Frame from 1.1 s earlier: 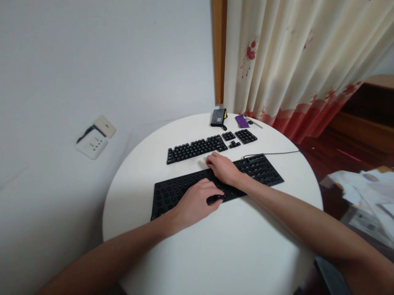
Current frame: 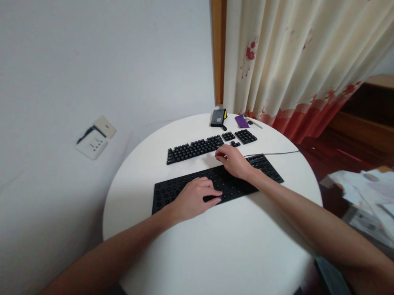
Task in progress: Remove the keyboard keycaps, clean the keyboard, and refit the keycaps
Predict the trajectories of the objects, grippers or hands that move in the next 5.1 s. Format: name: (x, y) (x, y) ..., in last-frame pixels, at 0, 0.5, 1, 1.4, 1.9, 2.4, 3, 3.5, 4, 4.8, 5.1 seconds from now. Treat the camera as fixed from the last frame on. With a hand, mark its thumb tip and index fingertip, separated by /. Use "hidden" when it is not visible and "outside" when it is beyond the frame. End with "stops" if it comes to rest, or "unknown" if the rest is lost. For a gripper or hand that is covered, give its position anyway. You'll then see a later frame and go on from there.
black keycap: (218, 157) (219, 157) (217, 161) (224, 182) (229, 202) (228, 203) (225, 194) (224, 192) (224, 194) (225, 194) (214, 199)
left hand: (221, 199)/(223, 195) (221, 198)/(223, 194) (220, 203)/(221, 197) (221, 199)/(222, 198) (222, 200)/(221, 200) (220, 198)/(221, 198) (217, 193)/(220, 197) (218, 192)/(221, 196) (217, 193)/(220, 197) (212, 193)/(225, 196) (201, 182)/(216, 181)
right hand: (219, 157)/(217, 160) (219, 157)/(218, 160) (218, 161)/(216, 163) (230, 184)/(224, 186) (234, 205)/(227, 205) (233, 204)/(227, 206) (232, 193)/(226, 198) (231, 192)/(224, 196) (229, 195)/(226, 196) (227, 193)/(229, 189) (230, 158)/(232, 163)

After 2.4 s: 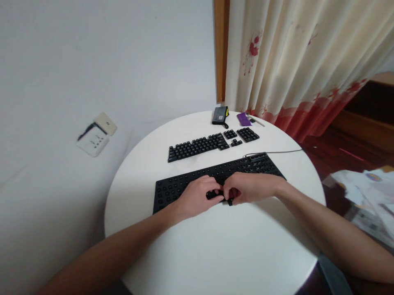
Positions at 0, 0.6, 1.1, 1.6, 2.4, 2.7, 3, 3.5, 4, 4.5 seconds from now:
black keyboard: (220, 182) (220, 182) (220, 182) (220, 182) (220, 182) (220, 182) (220, 182) (217, 183) (209, 185) (210, 185)
black keycap: (230, 202) (227, 193) (226, 191) (226, 193) (227, 193) (216, 197) stops
left hand: (222, 196)/(223, 196) (219, 192)/(222, 196) (220, 191)/(223, 194) (219, 192)/(222, 196) (214, 191)/(227, 194) (203, 180)/(218, 179) (218, 192)/(223, 174) (213, 202)/(222, 176) (211, 192)/(212, 169) (207, 172)/(207, 163)
right hand: (236, 202)/(229, 205) (234, 192)/(228, 197) (233, 190)/(226, 194) (231, 194)/(228, 194) (229, 192)/(231, 188) (233, 156)/(234, 162) (243, 152)/(244, 155) (243, 152)/(245, 156) (226, 153)/(228, 145) (216, 156)/(220, 149)

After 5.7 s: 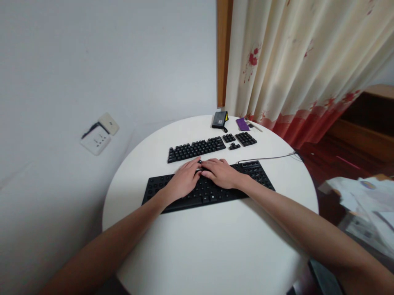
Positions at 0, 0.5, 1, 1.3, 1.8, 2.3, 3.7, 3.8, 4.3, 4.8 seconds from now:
black keycap: (200, 162) (201, 166) (202, 170) (215, 184) (220, 194) (220, 195) (221, 196) hidden hidden hidden
black keycap: hidden (209, 166) (212, 159) (218, 157) (222, 157) (221, 160) (221, 162) stops
left hand: (200, 172)/(203, 167) (195, 167)/(200, 169) (204, 174)/(208, 168) (215, 187)/(221, 184) (221, 197)/(226, 194) (221, 197)/(225, 194) (223, 198)/(226, 195) (223, 197)/(226, 195) (223, 198)/(224, 197) (221, 198)/(221, 200)
right hand: (201, 173)/(199, 168) (213, 166)/(207, 167) (215, 160)/(210, 160) (219, 158)/(214, 158) (223, 159)/(219, 158) (223, 162)/(219, 160) (223, 163)/(218, 162) (223, 163)/(218, 162) (222, 164)/(218, 162) (221, 166)/(219, 165)

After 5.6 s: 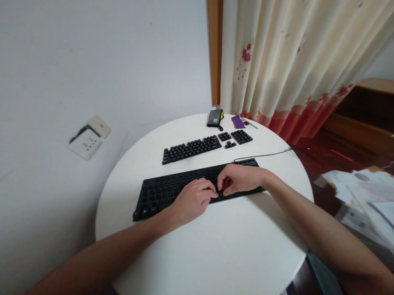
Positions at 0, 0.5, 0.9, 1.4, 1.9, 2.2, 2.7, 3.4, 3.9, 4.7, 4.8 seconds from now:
black keycap: (227, 147) (227, 147) (227, 147) (227, 147) (227, 147) (227, 147) (227, 147) (227, 147) (227, 147) (212, 160) (208, 163)
black keycap: (230, 146) (230, 146) (230, 146) (230, 146) (230, 146) (230, 146) (230, 146) hidden hidden (217, 157) hidden
left hand: (210, 194)/(219, 199) (212, 196)/(224, 196) (211, 195)/(226, 196) (210, 196)/(226, 196) (211, 198)/(225, 197) (211, 193)/(220, 195) (205, 188)/(211, 197) (205, 187)/(211, 195) (206, 188)/(212, 195) (200, 177)/(207, 176) (201, 175)/(204, 170)
right hand: (226, 195)/(220, 195) (227, 197)/(222, 196) (228, 191)/(227, 191) (227, 193)/(228, 190) (226, 193)/(226, 190) (225, 190)/(227, 189) (224, 193)/(227, 190) (224, 153)/(223, 151) (223, 149)/(226, 146) (209, 168)/(210, 161) (206, 171)/(207, 164)

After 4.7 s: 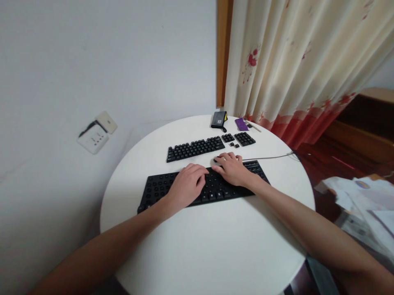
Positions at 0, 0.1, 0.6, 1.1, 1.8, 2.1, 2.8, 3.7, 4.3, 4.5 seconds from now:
black keyboard: (206, 184) (206, 184) (206, 184) (206, 184) (206, 184) (206, 184) (203, 183) (194, 183) stops
black keycap: (215, 160) (212, 162) hidden hidden (208, 170) (211, 175) (215, 181) (222, 186) hidden hidden
black keycap: (221, 157) hidden hidden hidden (211, 167) (220, 159) (244, 156) (234, 156) (228, 168) (228, 181)
left hand: (204, 176)/(210, 175) (204, 174)/(207, 169) (205, 173)/(208, 167) (206, 173)/(209, 169) (206, 171)/(208, 171) (211, 178)/(216, 173) (213, 183)/(219, 180) (222, 190)/(224, 185) stops
right hand: (213, 167)/(214, 161) (209, 170)/(210, 163) (206, 169)/(205, 165) (208, 168)/(205, 168) (211, 170)/(209, 169) (220, 163)/(217, 159) (245, 159)/(242, 159) (234, 159)/(231, 156) (230, 172)/(226, 171) (232, 185)/(226, 184)

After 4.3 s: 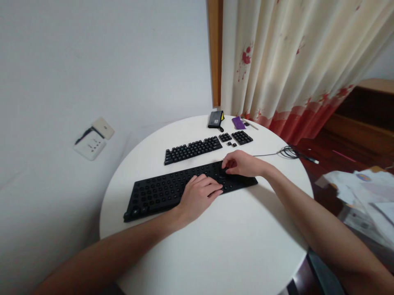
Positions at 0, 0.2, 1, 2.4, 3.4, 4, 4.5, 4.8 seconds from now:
black keycap: (225, 169) (226, 181) (225, 188) stops
left hand: (221, 191)/(222, 189) (221, 191)/(223, 188) (221, 190)/(224, 189) (220, 191)/(223, 192) (219, 192)/(222, 193) (218, 188)/(225, 187) (216, 186)/(223, 185) (214, 183)/(221, 183)
right hand: (228, 173)/(223, 171) (230, 185)/(224, 184) (229, 189)/(225, 188) (227, 186)/(228, 183) (226, 184)/(226, 181) (224, 146)/(227, 142) (222, 152)/(226, 151) (220, 158)/(226, 154)

